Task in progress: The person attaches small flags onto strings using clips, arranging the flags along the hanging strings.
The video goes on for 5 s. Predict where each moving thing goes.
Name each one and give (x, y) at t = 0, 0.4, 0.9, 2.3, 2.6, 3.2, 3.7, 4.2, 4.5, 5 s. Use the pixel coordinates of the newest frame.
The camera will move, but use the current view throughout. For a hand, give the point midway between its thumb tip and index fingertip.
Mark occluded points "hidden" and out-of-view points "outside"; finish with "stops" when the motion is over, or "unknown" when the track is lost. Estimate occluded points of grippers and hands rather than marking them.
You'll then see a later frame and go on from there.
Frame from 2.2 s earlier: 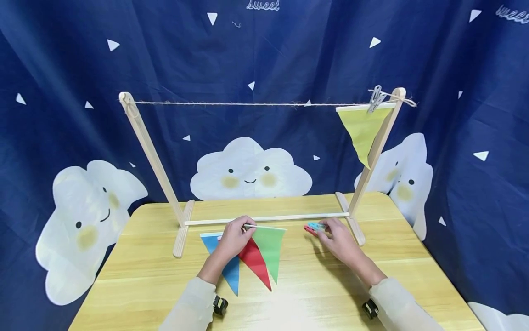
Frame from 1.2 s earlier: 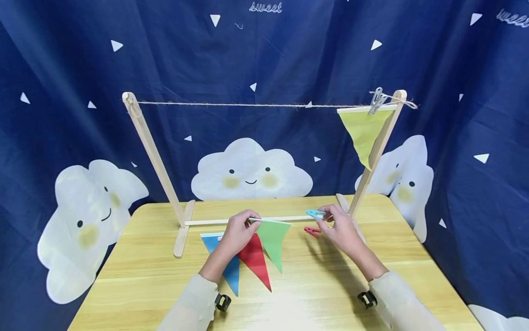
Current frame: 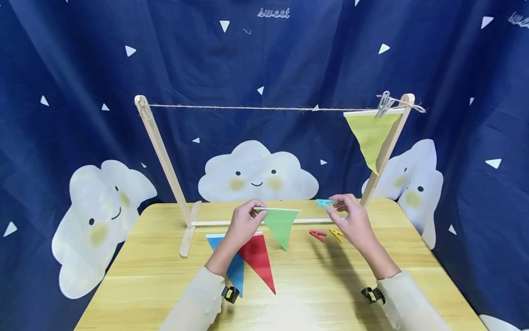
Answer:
green triangular flag: (281, 223) (283, 219) (285, 215) (293, 194) (294, 189) (297, 180) (300, 170) (305, 161) (308, 155) (313, 145)
light blue clothespin: (326, 203) (326, 197) (328, 190) (333, 163) (334, 158) (338, 143) (341, 132) (341, 121) (342, 112) (341, 101)
left hand: (265, 211) (267, 207) (269, 202) (274, 176) (274, 171) (278, 162) (279, 152) (285, 142) (287, 135) (291, 126)
right hand: (329, 206) (331, 200) (332, 192) (339, 163) (339, 158) (344, 145) (348, 131) (348, 120) (349, 110) (348, 98)

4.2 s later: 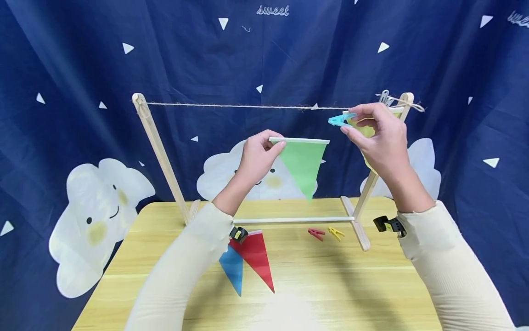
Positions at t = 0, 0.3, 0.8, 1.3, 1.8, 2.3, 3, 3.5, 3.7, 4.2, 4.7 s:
green triangular flag: (304, 160) (307, 154) (312, 144) (315, 139) stops
light blue clothespin: (341, 120) (342, 111) (340, 100) (337, 97) (334, 97) (331, 99) (326, 101) (324, 104) stops
left hand: (284, 141) (286, 134) (290, 125) (293, 121) (294, 120) (295, 116) stops
right hand: (347, 119) (348, 109) (347, 97) (344, 92) (337, 90) (332, 90) (327, 92) (324, 97) (324, 98) stops

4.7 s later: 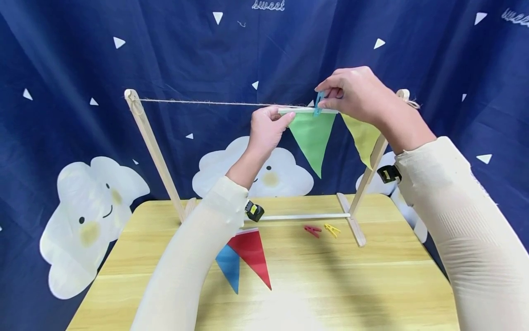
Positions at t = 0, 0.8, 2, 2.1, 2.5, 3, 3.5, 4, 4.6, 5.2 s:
left hand: (293, 110) (292, 112) (289, 113) (288, 114) (283, 119) (279, 127) (271, 141) (269, 158) (266, 182) (258, 203)
right hand: (319, 98) (317, 100) (319, 97) (321, 96) (327, 98) (336, 108) (343, 133) (332, 161) (322, 187) (322, 207)

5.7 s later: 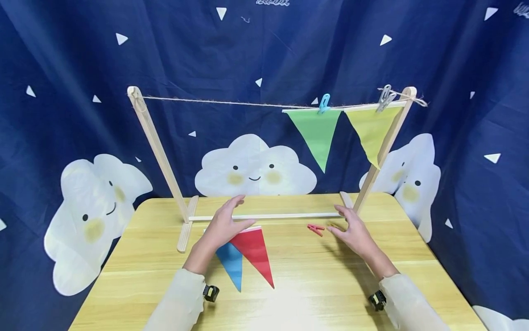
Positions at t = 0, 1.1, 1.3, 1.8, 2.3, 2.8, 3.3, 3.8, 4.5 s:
left hand: (248, 209) (235, 231) stops
right hand: (331, 217) (333, 229) stops

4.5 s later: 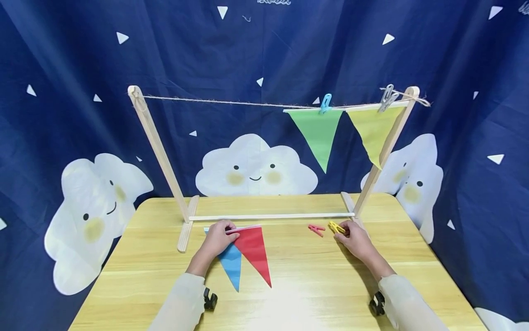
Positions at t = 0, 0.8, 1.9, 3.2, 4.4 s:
red triangular flag: (254, 247) (253, 246) (252, 237) (251, 216) (251, 203)
yellow clothespin: (336, 228) (337, 227) (333, 216) (324, 199) (318, 180)
left hand: (235, 235) (239, 228) (240, 218) (238, 201) (239, 187)
right hand: (336, 233) (337, 233) (335, 220) (326, 201) (320, 183)

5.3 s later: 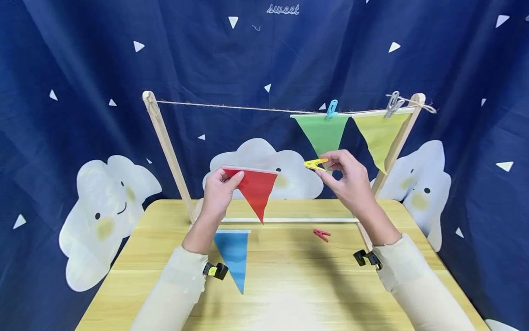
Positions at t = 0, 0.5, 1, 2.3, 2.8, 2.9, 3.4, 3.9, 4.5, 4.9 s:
red triangular flag: (257, 188) (258, 179) (261, 171) (266, 149) (268, 145) (268, 144) (267, 140) stops
yellow clothespin: (316, 165) (309, 150) (304, 138) (287, 99) (281, 98) (279, 98) (273, 102) (270, 106) stops
left hand: (240, 171) (238, 160) (240, 152) (246, 128) (247, 123) (248, 122) (247, 117) stops
right hand: (319, 165) (312, 151) (307, 138) (288, 94) (280, 90) (279, 91) (272, 96) (266, 99) stops

